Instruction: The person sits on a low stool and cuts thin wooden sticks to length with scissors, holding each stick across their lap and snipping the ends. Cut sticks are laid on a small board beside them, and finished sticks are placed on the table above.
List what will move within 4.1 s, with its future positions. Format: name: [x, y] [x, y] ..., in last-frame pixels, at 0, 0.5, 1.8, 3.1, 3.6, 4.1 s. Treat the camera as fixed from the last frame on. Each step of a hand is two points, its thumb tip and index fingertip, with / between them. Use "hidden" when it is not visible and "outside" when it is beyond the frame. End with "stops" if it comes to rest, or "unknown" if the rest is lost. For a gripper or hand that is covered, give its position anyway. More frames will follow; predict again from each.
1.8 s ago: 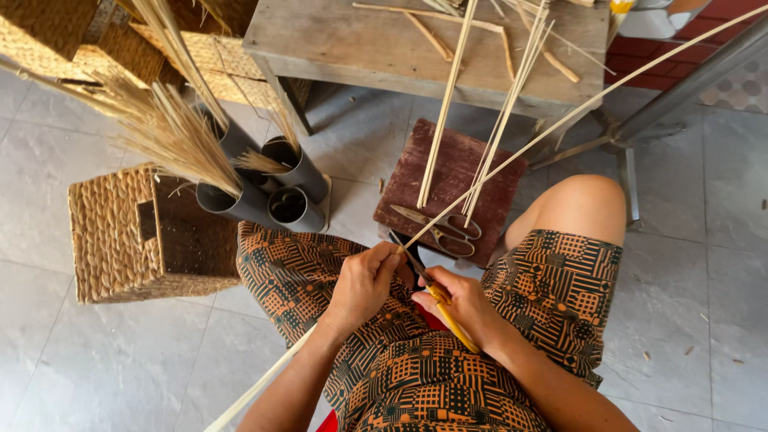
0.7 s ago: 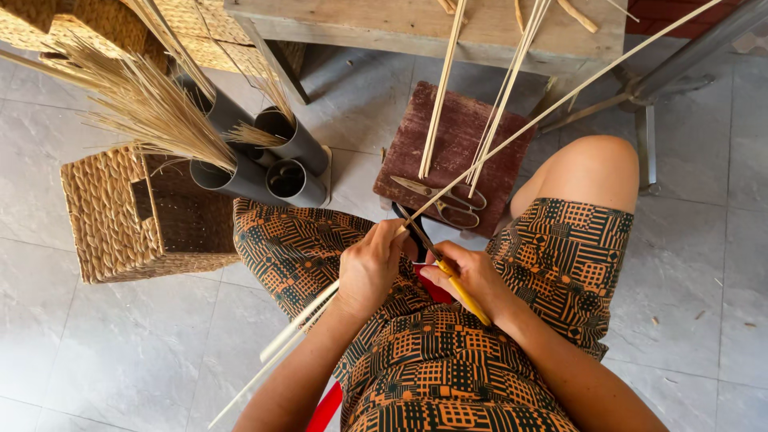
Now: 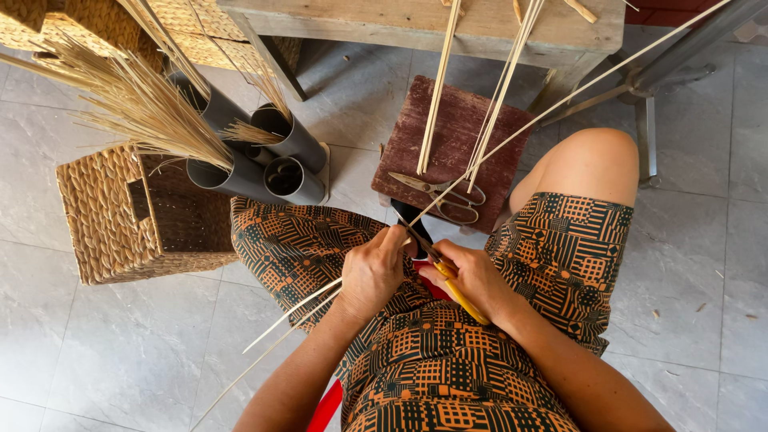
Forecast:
yellow-handled scissors: [443, 268] [445, 270] [437, 270] [700, 159] [592, 176] [546, 159]
very long thin wooden stick: [562, 103] [567, 113] [751, 115] stops
small bunch of thin wooden sticks: [310, 302] [395, 237] [352, 314] [516, 170] [413, 128] [452, 39]
left hand: [400, 242]/[400, 241] [407, 237]/[407, 246] [397, 237]/[405, 247] [425, 243]/[435, 249] [411, 188]/[418, 188] [446, 75]/[445, 73]
right hand: [421, 274]/[432, 258] [423, 275]/[433, 258] [422, 281]/[435, 267] [670, 165]/[688, 144] [568, 191]/[584, 188] [556, 167]/[574, 159]

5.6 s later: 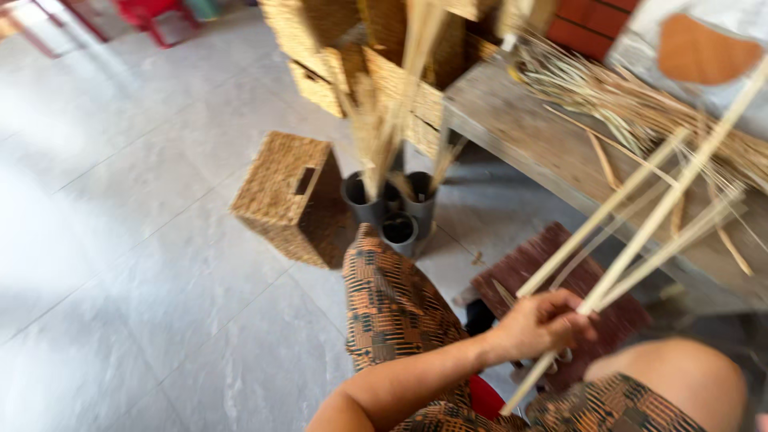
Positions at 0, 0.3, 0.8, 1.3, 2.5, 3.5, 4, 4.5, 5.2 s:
yellow-handled scissors: hidden [598, 341] [573, 346] [632, 328] [621, 316] [590, 339] [563, 346] [574, 340] [578, 355]
small bunch of thin wooden sticks: [636, 246] [608, 246] [590, 264] [568, 223] [615, 267] [620, 255] [643, 238] [704, 228] [618, 240]
left hand: [583, 319]/[592, 318] [573, 312]/[581, 310] [566, 306]/[578, 304] [573, 258]/[575, 257] [578, 306]/[580, 301] [579, 290]/[595, 269] [685, 199]/[720, 183] [748, 203]/outside [515, 306]/[530, 293]

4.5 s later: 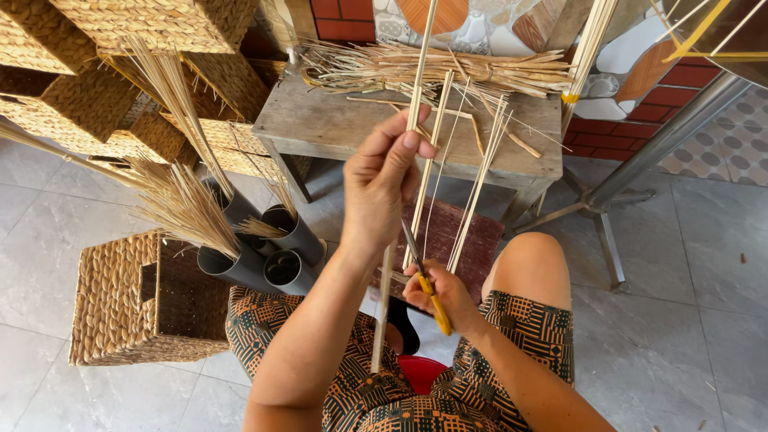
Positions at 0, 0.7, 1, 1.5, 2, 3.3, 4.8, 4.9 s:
yellow-handled scissors: [427, 286] [428, 298] [426, 295] [422, 294] [437, 334] [573, 212] [530, 201] [529, 202]
small bunch of thin wooden sticks: [404, 168] [408, 193] [427, 197] [428, 197] [429, 310] [471, 195] [432, 173] [432, 173]
thin pale wooden stick: hidden hidden hidden hidden [365, 163] [365, 163] [432, 160] [419, 150]
left hand: [414, 137]/[425, 108] [359, 290]/[368, 271] [368, 293]/[376, 272] [370, 295]/[378, 282] [416, 322]/[423, 316] [430, 246]/[432, 244] [403, 186]/[403, 183] [398, 176]/[397, 176]
right hand: [407, 297]/[408, 275] [410, 320]/[405, 276] [411, 315]/[402, 277] [407, 311]/[403, 281] [418, 331]/[415, 322] [562, 196]/[575, 192] [513, 197]/[520, 189] [512, 200]/[519, 191]

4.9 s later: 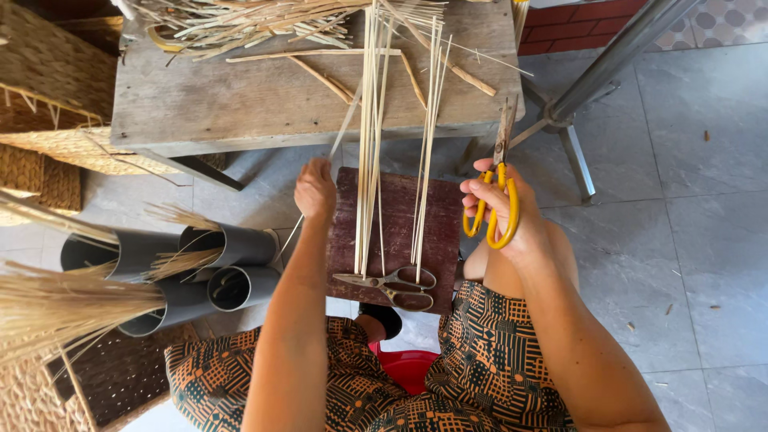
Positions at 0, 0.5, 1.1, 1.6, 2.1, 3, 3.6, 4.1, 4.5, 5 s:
yellow-handled scissors: [497, 182] [482, 202] [393, 282] [389, 272] [390, 271] [396, 274] [387, 282] [382, 284] [365, 314] [369, 311]
thin pale wooden stick: [342, 130] [160, 145] [293, 256] [374, 300] [362, 345] [303, 294] [292, 295] [294, 301] [294, 327] [298, 326]
left hand: [326, 161]/[325, 161] [82, 89]/[100, 87] [218, 130]/[221, 127] [328, 182]/[321, 160] [365, 368]/[361, 343] [197, 383]/[223, 366] [183, 387]/[210, 371] [205, 376]/[217, 353] [288, 310]/[295, 294] [290, 313]/[298, 297]
right hand: [475, 184]/[481, 167] [460, 205]/[466, 187] [374, 301]/[369, 269] [369, 288]/[367, 266] [373, 277]/[368, 256] [375, 274]/[368, 267] [363, 282]/[369, 283] [357, 287]/[365, 290] [344, 323]/[352, 315] [345, 318]/[351, 307]

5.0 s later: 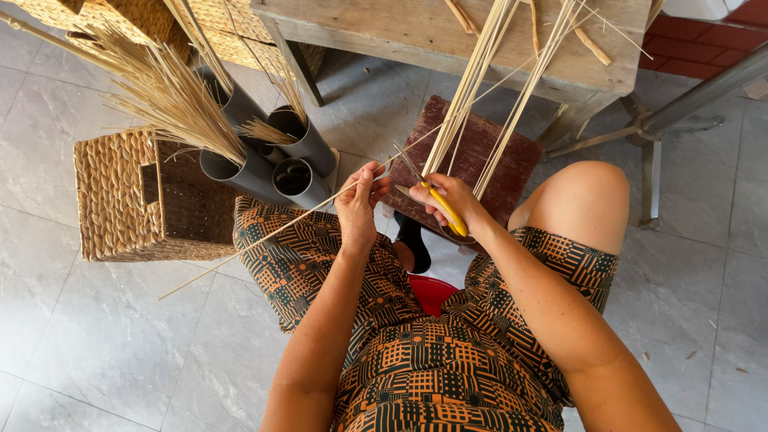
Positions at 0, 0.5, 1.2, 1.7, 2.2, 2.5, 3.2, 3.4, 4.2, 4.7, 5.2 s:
yellow-handled scissors: [432, 194] [422, 204] [418, 205] [422, 200] [426, 199] [423, 197] [429, 197] [427, 199] [426, 196] [426, 199] [424, 204]
thin pale wooden stick: [382, 166] [373, 176] [371, 178] [372, 171] [378, 168] [378, 173] [376, 175] [376, 177] [360, 177] [360, 178] [369, 187]
left hand: [366, 172]/[374, 165] [374, 175]/[378, 167] [369, 178]/[372, 172] [374, 171]/[378, 164] [374, 173]/[378, 165] [373, 174]/[377, 168] [368, 178]/[373, 173] [368, 178]/[373, 173] [385, 162]/[386, 157] [388, 157]/[384, 159] [391, 165]/[387, 169]
right hand: [413, 188]/[415, 191] [404, 205]/[411, 208] [399, 209]/[408, 209] [404, 202]/[408, 201] [406, 199]/[412, 196] [405, 199]/[411, 201] [410, 194]/[414, 197] [409, 197]/[413, 200] [409, 198]/[414, 202] [408, 200]/[413, 203] [409, 208]/[420, 204]

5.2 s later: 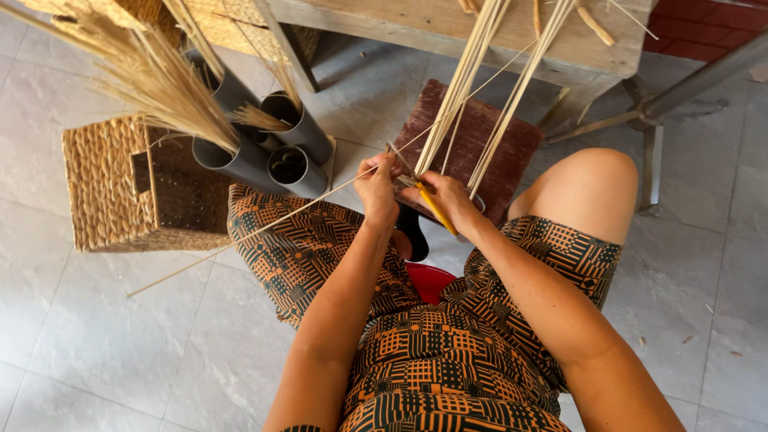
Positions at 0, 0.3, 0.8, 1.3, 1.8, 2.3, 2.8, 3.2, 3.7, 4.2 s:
yellow-handled scissors: [422, 190] [422, 196] [427, 198] [426, 209] [427, 205] [514, 160] [548, 151] [556, 146] [558, 145] [611, 100]
thin pale wooden stick: [366, 173] [369, 177] [360, 183] [360, 190] [314, 211] [428, 46] [516, 20] [508, 17] [508, 17] hidden
short thin wooden stick: hidden hidden hidden hidden [479, 88] [479, 88] [479, 88] [489, 85] [525, 81] [537, 70]
left hand: [388, 151]/[384, 154] [389, 158]/[383, 162] [396, 158]/[389, 163] [392, 171]/[390, 173] [398, 173]/[395, 175] [423, 172]/[424, 161] [463, 135]/[465, 90] [469, 106]/[464, 91] [504, 131]/[487, 131] [473, 168]/[474, 156]
right hand: [406, 194]/[418, 190] [408, 205]/[420, 200] [412, 203]/[427, 200] [411, 216]/[423, 203] [410, 211]/[423, 206] [498, 145]/[496, 152] [544, 130]/[535, 138] [551, 125]/[544, 131] [555, 125]/[547, 130] [598, 93]/[604, 84]

